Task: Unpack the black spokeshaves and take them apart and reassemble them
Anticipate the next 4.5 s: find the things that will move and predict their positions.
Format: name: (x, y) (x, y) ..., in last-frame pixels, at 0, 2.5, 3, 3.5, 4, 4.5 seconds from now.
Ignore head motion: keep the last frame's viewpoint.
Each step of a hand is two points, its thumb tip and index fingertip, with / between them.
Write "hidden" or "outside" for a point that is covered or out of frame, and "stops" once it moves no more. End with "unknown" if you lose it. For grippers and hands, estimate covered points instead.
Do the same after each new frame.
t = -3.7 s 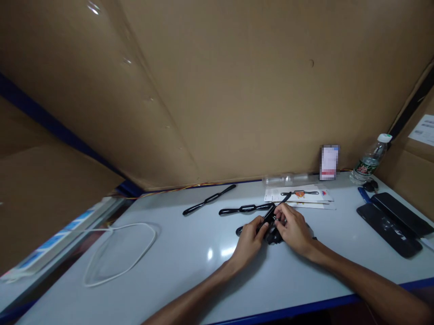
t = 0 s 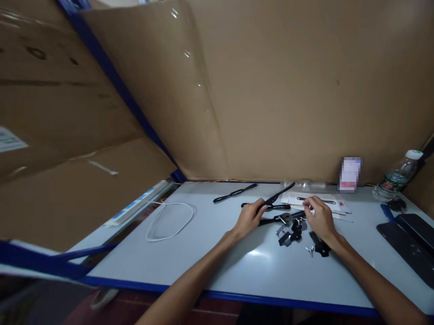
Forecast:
black spokeshave: (271, 200) hidden (226, 217) stops

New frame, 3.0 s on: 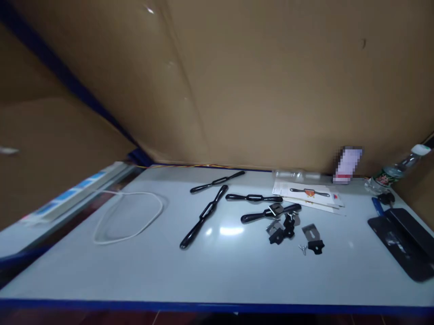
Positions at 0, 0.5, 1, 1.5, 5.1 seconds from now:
black spokeshave: (254, 198) (254, 198) (260, 205) (260, 209) (251, 212)

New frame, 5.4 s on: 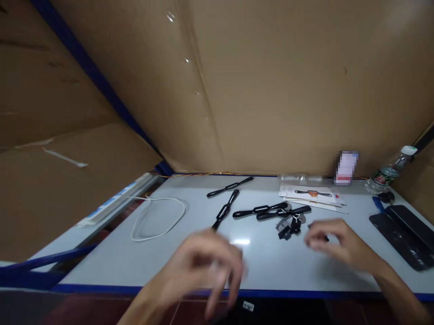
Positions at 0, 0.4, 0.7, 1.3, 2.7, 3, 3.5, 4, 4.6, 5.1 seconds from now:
black spokeshave: (261, 209) (264, 208) (263, 207) (258, 197) stops
black spokeshave: (285, 213) (282, 213) (273, 212) (262, 201) (266, 200) (266, 200) (266, 200) (265, 200) (262, 201) (259, 201)
slotted steel blade: (282, 226) (282, 226) (282, 226) (282, 226) hidden hidden (269, 212) stops
black cap plate: (285, 233) (285, 233) (285, 233) (285, 233) (266, 213) (267, 214) (268, 219) stops
right hand: (308, 244)/(303, 248) (301, 213)/(297, 211) (295, 210)/(292, 211) (315, 237)/(313, 228) (310, 206)/(309, 211) (303, 197)/(302, 204) (298, 201)/(300, 208) (312, 197)/(308, 199) (309, 213)/(305, 210) (318, 210)/(312, 209)

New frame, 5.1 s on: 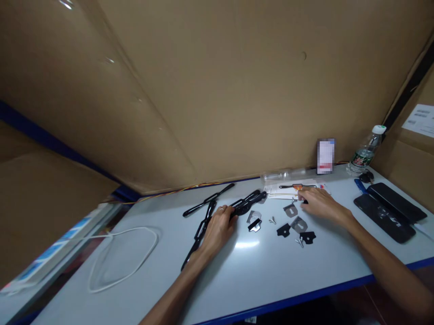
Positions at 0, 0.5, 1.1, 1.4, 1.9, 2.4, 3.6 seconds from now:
black spokeshave: (244, 208) (245, 207) (268, 234) (256, 220) (275, 242) stops
slotted steel blade: (291, 210) (293, 211) (294, 210) (294, 206) (278, 216) (273, 238) (272, 242)
left hand: (234, 216)/(236, 215) (238, 214)/(238, 214) (253, 239)/(257, 238) (246, 228)/(249, 226) (269, 248)/(263, 246) stops
right hand: (306, 205)/(300, 204) (298, 215)/(292, 208) (298, 215)/(292, 205) (297, 208)/(293, 208) (282, 212)/(275, 208) (277, 230)/(270, 234) (279, 247)/(274, 239)

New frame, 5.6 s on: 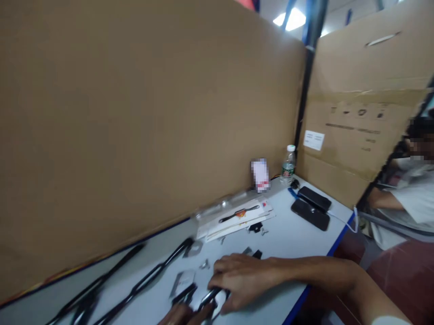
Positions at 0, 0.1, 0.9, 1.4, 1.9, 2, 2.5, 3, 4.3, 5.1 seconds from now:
black cap plate: (226, 267) (226, 267) (226, 267) (226, 267) (226, 267) (226, 267) (226, 267) (227, 257) (219, 300) (220, 300)
right hand: (220, 320)/(216, 295) (222, 317)/(218, 298) (226, 308)/(214, 299) (227, 308)/(214, 298) (224, 273)/(217, 266) (236, 236)/(233, 237) (232, 252)/(218, 253) (225, 258)/(229, 259) (227, 307)/(215, 295) (228, 309)/(221, 294)

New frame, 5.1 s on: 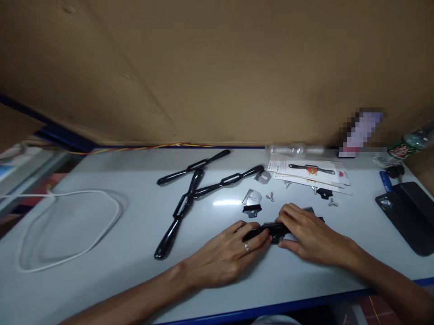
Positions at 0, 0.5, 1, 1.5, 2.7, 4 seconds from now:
right hand: (281, 245)/(280, 231) (281, 245)/(280, 231) (281, 245)/(281, 231) (281, 242)/(281, 231) (319, 190)/(316, 191) (276, 232)/(275, 239)

